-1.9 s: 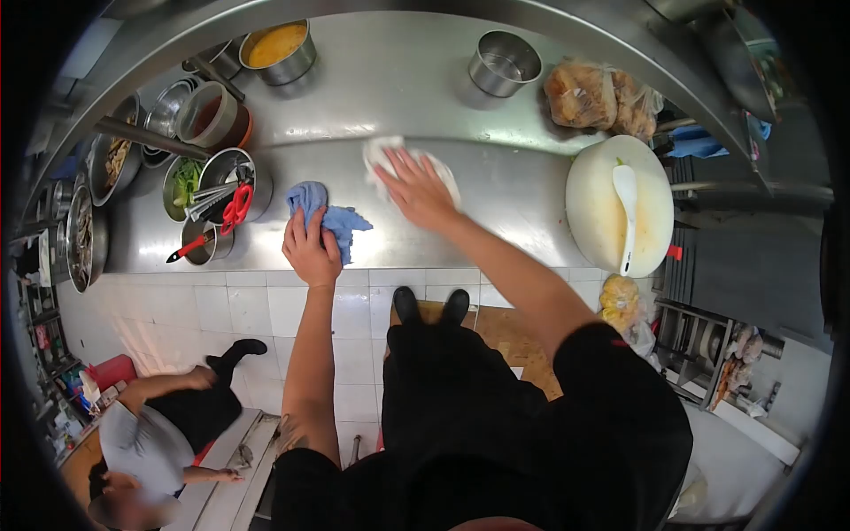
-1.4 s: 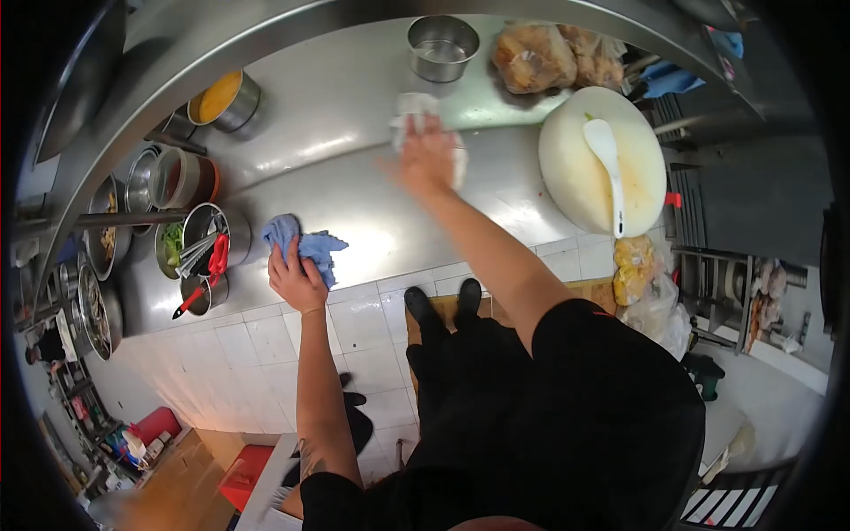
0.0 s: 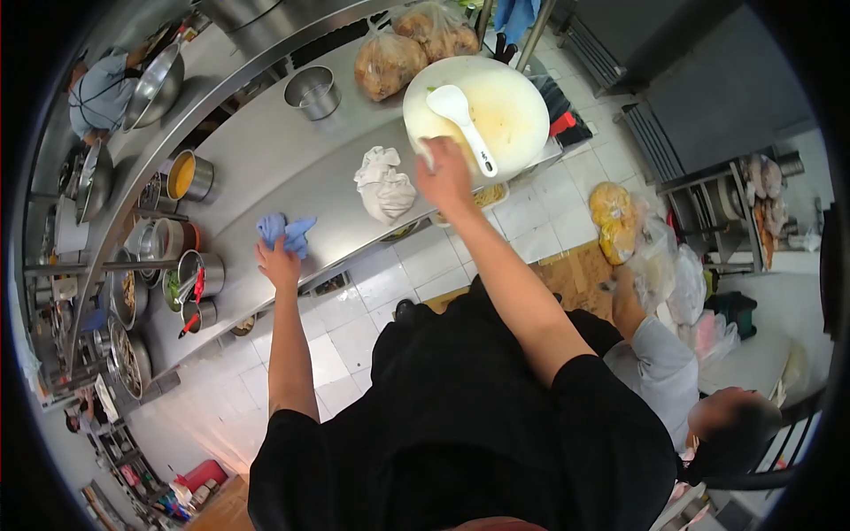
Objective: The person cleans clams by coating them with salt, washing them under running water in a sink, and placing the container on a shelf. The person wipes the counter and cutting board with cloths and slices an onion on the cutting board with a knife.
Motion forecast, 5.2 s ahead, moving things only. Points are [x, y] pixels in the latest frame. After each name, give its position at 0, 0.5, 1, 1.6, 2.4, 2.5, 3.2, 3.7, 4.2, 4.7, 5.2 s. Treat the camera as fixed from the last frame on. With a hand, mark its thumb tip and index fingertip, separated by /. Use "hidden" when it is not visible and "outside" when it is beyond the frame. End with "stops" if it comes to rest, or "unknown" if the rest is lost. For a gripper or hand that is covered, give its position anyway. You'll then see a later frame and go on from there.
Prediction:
white cloth: [384, 185] [378, 172] [348, 175] [549, 137] [428, 113] [515, 113] [492, 57] [518, 77] [601, 75] [424, 160] [391, 181]
white plastic rice paddle: [461, 121] [457, 112] [522, 102] [611, 94] [621, 108] [626, 107] [638, 112] [628, 110] [635, 99] [573, 106] [482, 160]
left hand: [293, 248]/[286, 233] [404, 198]/[388, 165] [350, 171]/[333, 164] [541, 149]/[532, 131] [463, 125]/[446, 110] [519, 122]/[508, 107] [486, 62]/[468, 55] [535, 77]/[520, 74] [611, 77]/[600, 67] [436, 147]/[421, 150] [408, 311]/[394, 300]
right hand: [420, 159]/[425, 141] [469, 141]/[475, 116] [546, 136]/[541, 117] [631, 126]/[625, 111] [636, 138]/[633, 123] [639, 138]/[636, 124] [647, 144]/[644, 131] [640, 129]/[631, 118] [652, 120]/[639, 108] [605, 146]/[598, 141] [500, 205]/[498, 205]

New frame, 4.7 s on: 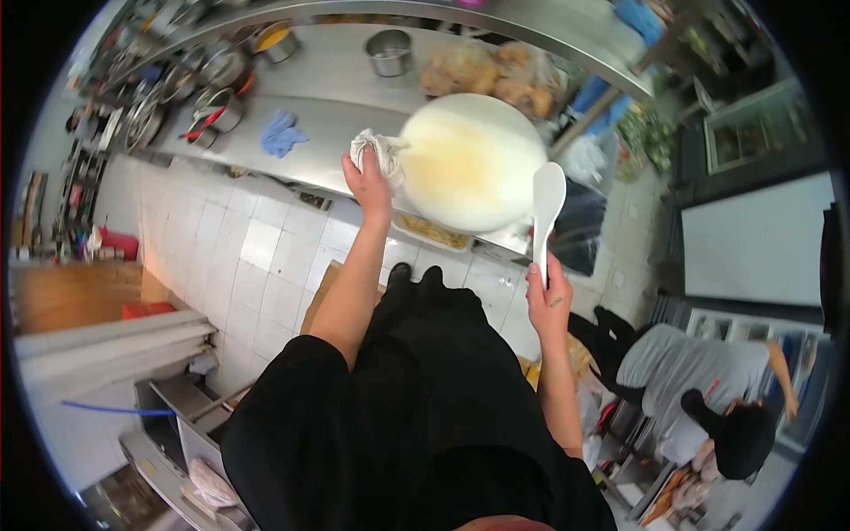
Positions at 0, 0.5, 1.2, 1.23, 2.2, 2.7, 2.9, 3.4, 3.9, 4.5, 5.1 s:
white plastic rice paddle: [546, 212] [408, 187] [166, 318] [166, 325] [134, 272] [108, 277] [99, 270] [112, 231] [97, 154] hidden hidden
left hand: [376, 146]/[373, 142] [289, 247]/[294, 234] [174, 316]/[180, 320] [175, 321]/[181, 326] [132, 279]/[133, 283] [108, 278]/[110, 281] [98, 264]/[100, 265] [112, 234]/[113, 233] [98, 161]/[99, 160] [106, 145]/[105, 142] [123, 195]/[130, 191]
right hand: [537, 268]/[538, 259] [395, 231]/[399, 232] [181, 172]/[179, 160] [185, 167]/[182, 155] [178, 152]/[186, 146] [160, 249]/[165, 243] [108, 233]/[111, 227] [130, 172]/[132, 168] [138, 178]/[137, 181] [110, 288]/[113, 292] [132, 298]/[134, 299]

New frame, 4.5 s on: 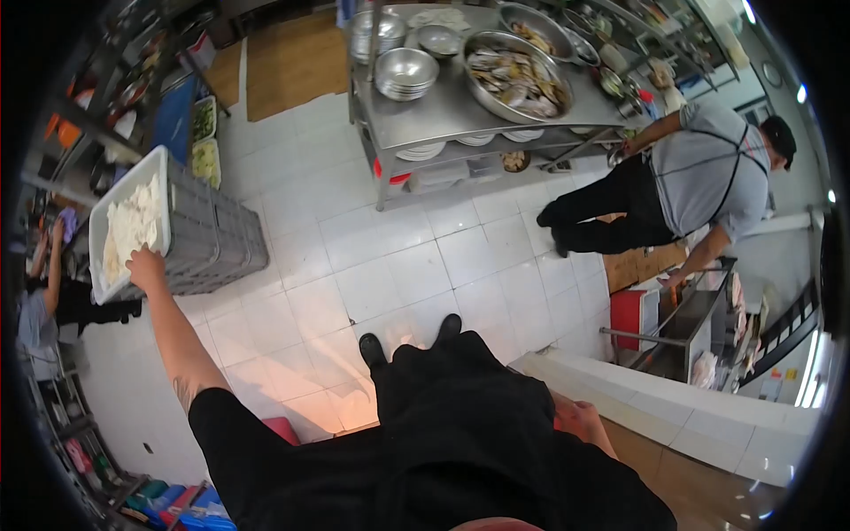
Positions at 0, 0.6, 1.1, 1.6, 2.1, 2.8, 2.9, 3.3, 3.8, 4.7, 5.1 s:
large steel bowl of fried food strips: [534, 33] [534, 33] [534, 33] [517, 29] [544, 22] [683, 122] [683, 115] [663, 93] [671, 98] [663, 93] [660, 91]
left hand: [159, 252]/[148, 247] [498, 248]/[487, 238] [562, 57]/[551, 69] [523, 44]/[515, 44] [547, 48]/[543, 48] [677, 137]/[676, 136] [673, 129]/[672, 128] [657, 111]/[654, 109] [682, 125]/[673, 124] [670, 111]/[659, 108] [662, 168]/[653, 169]
right hand: [571, 403]/[569, 405] [558, 387]/[552, 390] [610, 339]/[603, 341] [660, 309]/[655, 312] [667, 273]/[663, 274] [685, 217]/[683, 217] [689, 206]/[686, 206] [686, 253]/[683, 258] [688, 238]/[684, 240] [696, 208]/[695, 212] [689, 197]/[689, 201]

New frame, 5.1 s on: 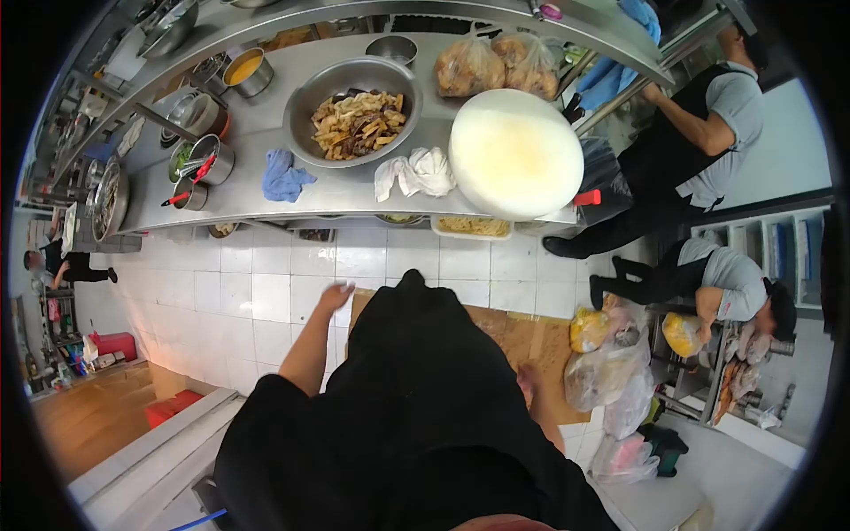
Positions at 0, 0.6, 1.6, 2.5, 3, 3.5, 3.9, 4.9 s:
large steel bowl of fried food strips: [352, 114] [352, 114] hidden [374, 100] [380, 98] stops
steel bowl of peeled red onions: hidden [367, 234] [404, 210] [337, 243] [337, 216] [330, 195] stops
red-handled knife: [587, 198] [587, 198] [587, 198] [587, 198] [587, 198] [587, 198] [587, 198] [617, 199]
left hand: [355, 289]/[344, 283] [378, 401]/[376, 395] [409, 217]/[409, 221] [344, 304]/[343, 300] [338, 261]/[338, 256] [308, 243]/[301, 250] [331, 187]/[336, 172] [345, 184]/[334, 167]
right hand: [517, 363]/[515, 370] [398, 251]/[397, 248] [397, 202]/[386, 185] [404, 123]/[397, 135] [413, 124]/[406, 131] [478, 205]/[469, 199] [616, 217]/[612, 209] [617, 206]/[616, 204]

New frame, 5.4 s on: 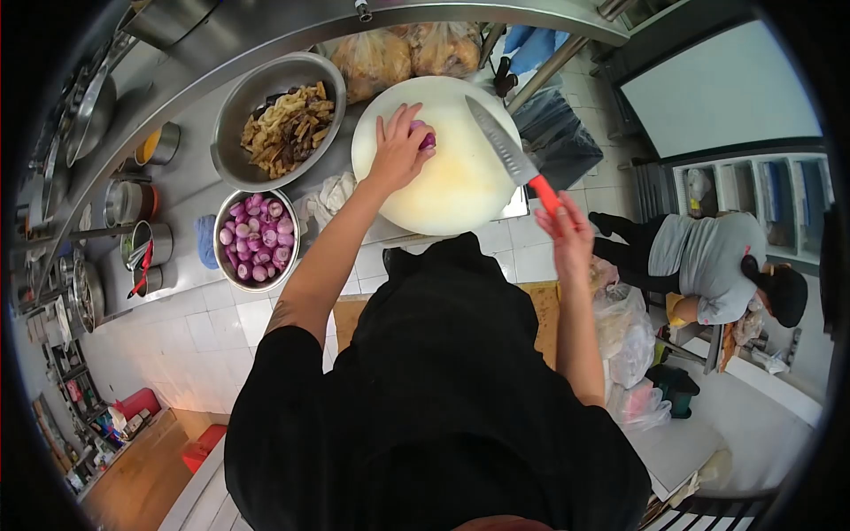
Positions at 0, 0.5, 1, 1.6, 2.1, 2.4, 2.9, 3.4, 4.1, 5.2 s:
red-handled knife: [513, 157] [509, 158] [457, 170] [424, 153] [424, 153] [424, 153] [442, 141] [398, 190] [398, 205] [471, 161]
small dark red onion: [417, 133] [404, 181] [399, 177] [422, 194] [431, 201] [398, 189] [399, 182] [399, 181] [394, 189] [410, 139]
left hand: [430, 151]/[429, 133] [413, 191]/[404, 174] [405, 188]/[397, 169] [428, 207]/[420, 184] [433, 217]/[425, 194] [403, 199]/[394, 182] [402, 195]/[390, 178] [397, 195]/[385, 183] [399, 195]/[389, 182] [417, 152]/[412, 135]
right hand: [562, 209]/[561, 194] [511, 198]/[515, 192] [484, 206]/[488, 198] [441, 197]/[447, 170] [466, 188]/[459, 188] [582, 151]/[587, 140] [494, 175]/[497, 158] [461, 222]/[469, 216] [462, 222]/[473, 221] [497, 186]/[500, 161]

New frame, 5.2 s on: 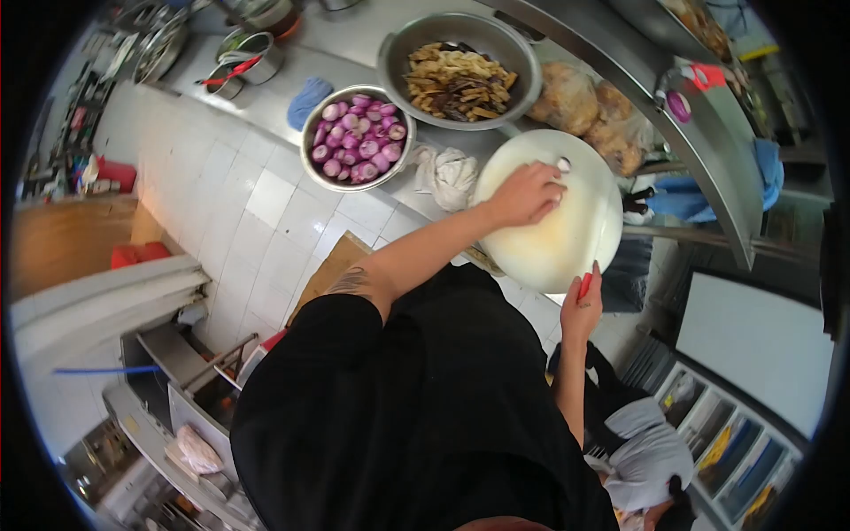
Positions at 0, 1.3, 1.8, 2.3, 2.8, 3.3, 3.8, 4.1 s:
red-handled knife: [595, 252] hidden hidden hidden [584, 227] stops
small dark red onion: [554, 187] [532, 173] stops
steel bowl of pale ginger pieces: hidden [259, 111] [259, 111] [251, 123] [192, 172] [258, 135] [336, 38] [315, 32]
left hand: [553, 203]/[563, 189] [242, 204]/[239, 198] [254, 137]/[254, 140] [247, 142]/[250, 141] [173, 201]/[179, 191] [223, 155]/[237, 144] [301, 65]/[307, 65] [307, 45]/[299, 21]
right hand: [580, 278]/[596, 262] [207, 175]/[210, 174] [199, 100]/[194, 82] [201, 99]/[194, 81] [194, 169]/[200, 147] [290, 148]/[307, 140] [421, 204]/[432, 202] [491, 231]/[495, 225]

